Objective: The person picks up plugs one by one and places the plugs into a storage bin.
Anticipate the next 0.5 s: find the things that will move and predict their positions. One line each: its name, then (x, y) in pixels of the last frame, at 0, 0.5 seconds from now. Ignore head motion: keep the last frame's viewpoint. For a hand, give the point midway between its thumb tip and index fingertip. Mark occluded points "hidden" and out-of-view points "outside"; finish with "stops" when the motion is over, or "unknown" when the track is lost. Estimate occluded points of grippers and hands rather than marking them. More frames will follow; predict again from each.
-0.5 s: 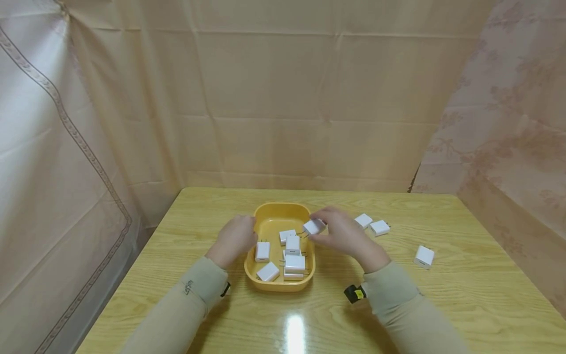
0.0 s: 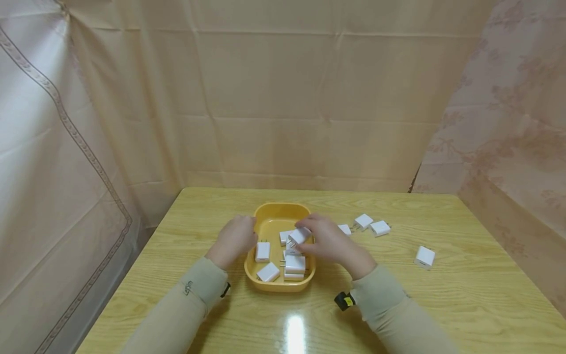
white plug charger: (300, 235) (289, 240)
right hand: (297, 237) (286, 243)

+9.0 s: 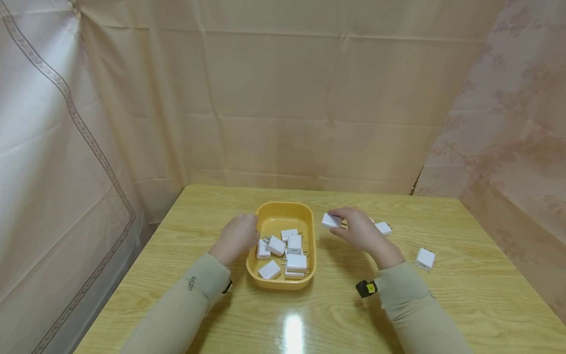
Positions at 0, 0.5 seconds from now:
white plug charger: (332, 220) (320, 224)
right hand: (330, 221) (319, 225)

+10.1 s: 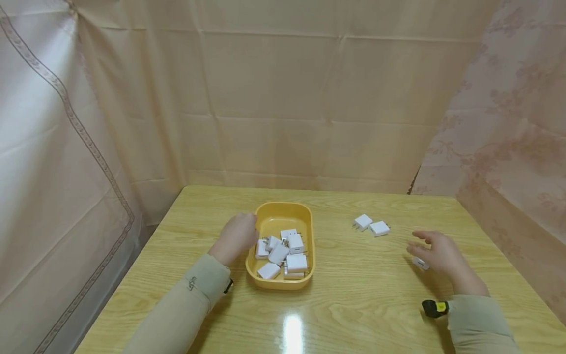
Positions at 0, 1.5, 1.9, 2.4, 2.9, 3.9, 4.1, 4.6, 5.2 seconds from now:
white plug charger: (421, 262) (421, 255) (421, 254) (419, 253) (416, 249) (411, 237) (409, 235) (401, 232) (385, 227)
right hand: (410, 240) (411, 253) (412, 254) (408, 251) (406, 246) (400, 235) (398, 232) (389, 229) (376, 226)

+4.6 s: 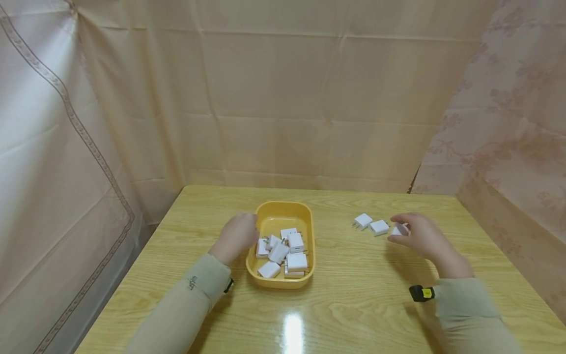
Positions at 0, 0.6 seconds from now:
white plug charger: (401, 231) (385, 226)
right hand: (389, 228) (376, 225)

